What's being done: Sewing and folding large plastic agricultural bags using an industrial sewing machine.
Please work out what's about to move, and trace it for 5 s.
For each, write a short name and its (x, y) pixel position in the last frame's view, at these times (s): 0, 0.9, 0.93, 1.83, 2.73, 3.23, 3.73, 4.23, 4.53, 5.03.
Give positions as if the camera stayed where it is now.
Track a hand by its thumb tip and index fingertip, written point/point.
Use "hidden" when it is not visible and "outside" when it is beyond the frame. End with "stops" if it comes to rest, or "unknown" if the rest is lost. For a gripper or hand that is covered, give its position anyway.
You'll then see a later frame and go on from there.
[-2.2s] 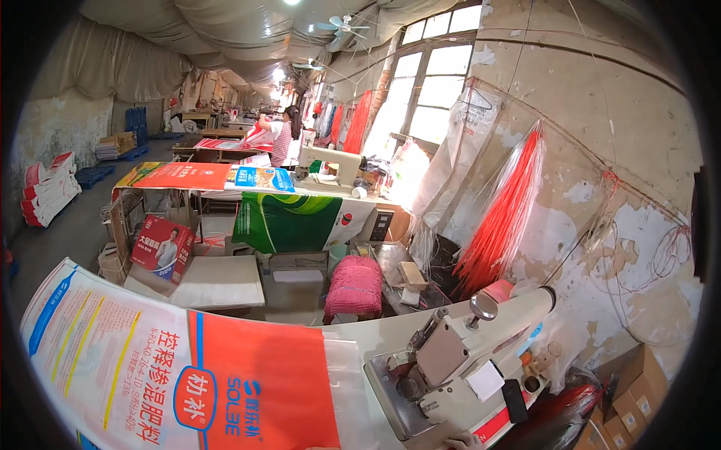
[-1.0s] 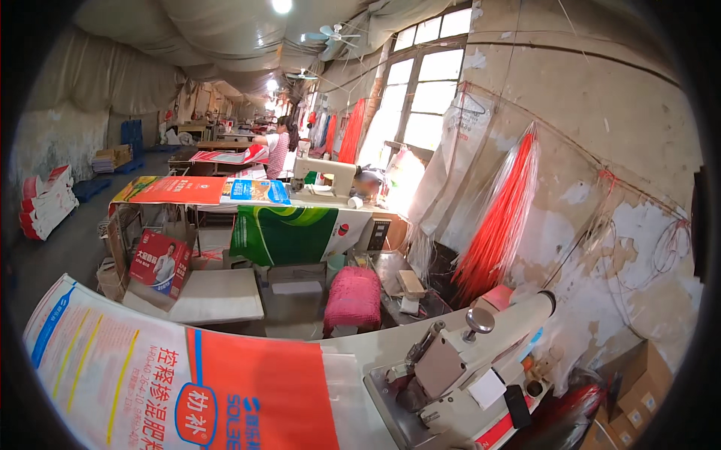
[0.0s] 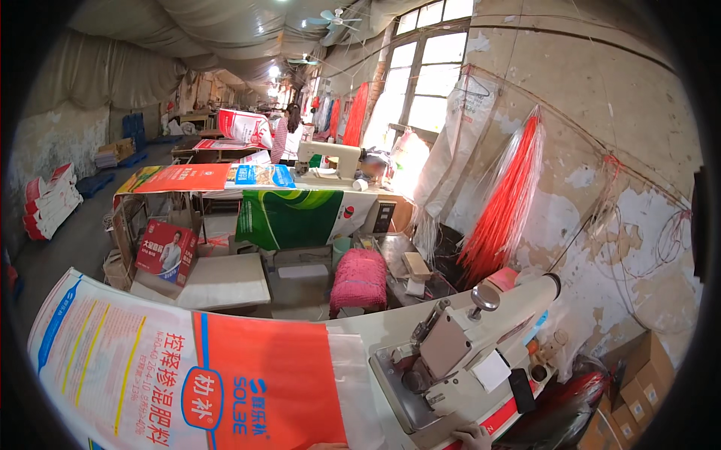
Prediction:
orange and white fertilizer bag with clear liner: (194, 378) (194, 378) (194, 378) (194, 378) (191, 394) (191, 393) (192, 387) (196, 397) (197, 393) (197, 390)
right hand: (466, 443)/(457, 433) (467, 443)/(457, 433) (467, 443)/(457, 433) (464, 445)/(456, 434) outside/(360, 445) outside outside outside outside outside

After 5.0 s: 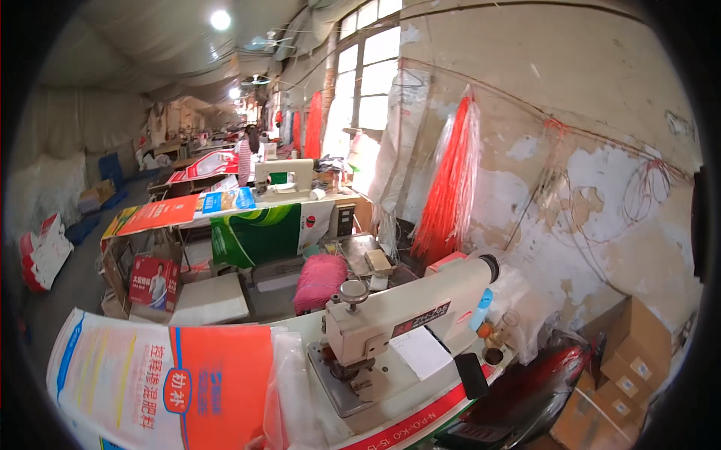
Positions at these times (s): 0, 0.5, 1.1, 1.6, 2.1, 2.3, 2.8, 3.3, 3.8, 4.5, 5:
orange and white fertilizer bag with clear liner: (175, 385) (173, 389) (172, 395) (176, 400) (176, 434) (182, 434) (181, 444) (165, 428) (183, 415) stops
left hand: (267, 449)/(262, 438) (276, 443)/(258, 428) outside outside outside outside outside (147, 371)/(148, 368) (230, 385)/(231, 380) stops
right hand: outside outside outside outside (269, 434)/(265, 430) (312, 411)/(317, 398) (303, 407)/(301, 400) outside outside stops

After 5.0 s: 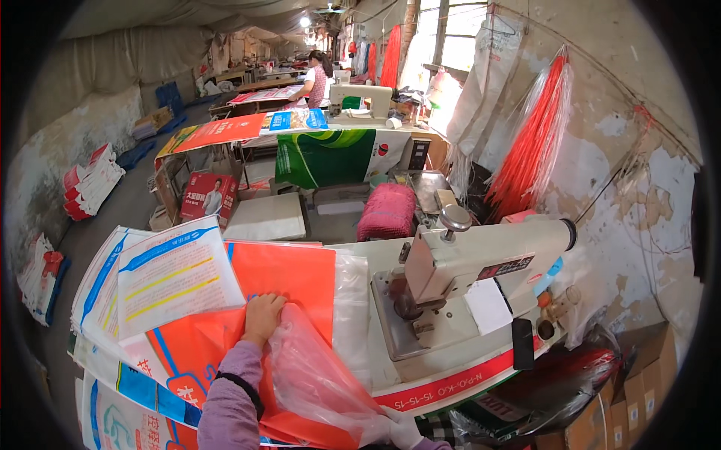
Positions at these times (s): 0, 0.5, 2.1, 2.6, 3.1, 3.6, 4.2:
orange and white fertilizer bag with clear liner: (214, 335) (215, 336) (212, 326) (321, 359) (340, 360) (331, 282) (358, 341)
left hand: (282, 306)/(283, 302) (282, 306)/(283, 303) (282, 307)/(284, 303) (359, 302)/(371, 300) (358, 315)/(374, 316) (318, 362)/(317, 356) (421, 422)/(422, 419)
right hand: (379, 415)/(368, 407) (375, 420)/(370, 407) (378, 419)/(369, 408) (439, 430)/(430, 419) (432, 442)/(428, 436) (397, 357)/(388, 346) (392, 403)/(385, 382)

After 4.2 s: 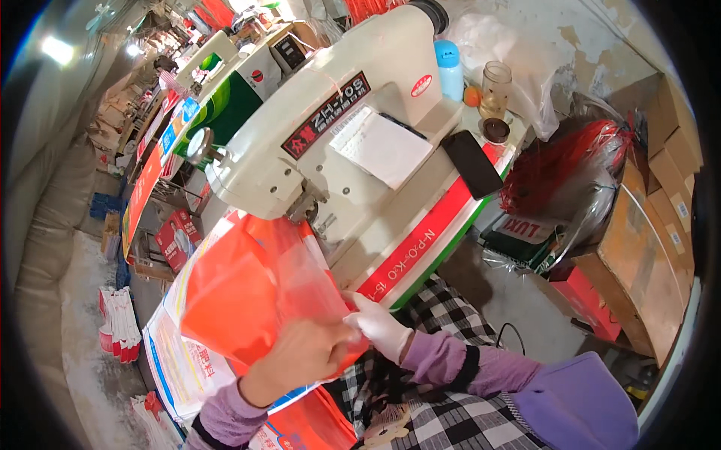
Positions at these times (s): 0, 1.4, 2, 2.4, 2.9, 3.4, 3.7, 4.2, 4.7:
orange and white fertilizer bag with clear liner: (248, 292) (265, 302) (264, 285) (248, 254) (248, 300) (241, 307) (242, 308) (235, 305) (243, 306)
left hand: (353, 336)/(356, 331) (351, 385)/(340, 383) (256, 338)/(256, 340) (316, 336)/(318, 316) (321, 325)/(317, 316) (375, 359)/(354, 350) (375, 359)/(370, 347) (398, 349)/(390, 346) (399, 348)/(392, 348)
right hand: (337, 319)/(329, 298) (358, 327)/(370, 344) (365, 321)/(349, 283) (325, 266)/(317, 233) (369, 350)/(352, 330) (381, 347)/(381, 362) (382, 345)/(392, 356) (398, 332)/(386, 324) (404, 328)/(391, 320)

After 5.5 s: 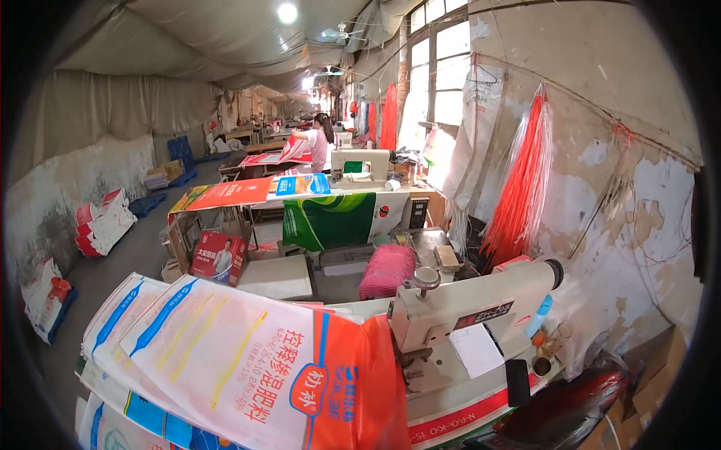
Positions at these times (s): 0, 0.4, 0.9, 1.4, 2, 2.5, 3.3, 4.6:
orange and white fertilizer bag with clear liner: (276, 366) (276, 367) (335, 392) (362, 383) (307, 358) (334, 388) (321, 392) (287, 361)
left hand: outside outside outside outside (201, 229)/(207, 222) (191, 332)/(205, 307) (383, 400)/(386, 387) (171, 401)/(181, 380)
right hand: outside (417, 447)/(417, 440) (389, 429)/(403, 401) (378, 404)/(385, 377) (378, 397)/(376, 384) outside outside outside

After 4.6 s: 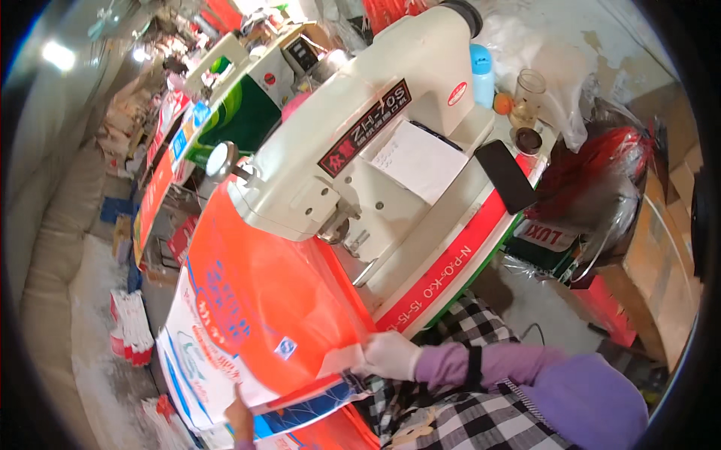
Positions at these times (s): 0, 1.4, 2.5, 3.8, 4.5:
orange and white fertilizer bag with clear liner: (254, 309) outside outside stops
orange and white fertilizer bag with clear liner: (203, 370) (203, 370) (203, 370) (216, 355) (223, 356)
left hand: (241, 405)/(230, 384) outside outside (308, 352)/(298, 342) (325, 368)/(318, 374)
right hand: (355, 365)/(368, 357) (272, 356)/(264, 358) (384, 421)/(380, 420) (306, 363)/(306, 359) (333, 398)/(324, 403)

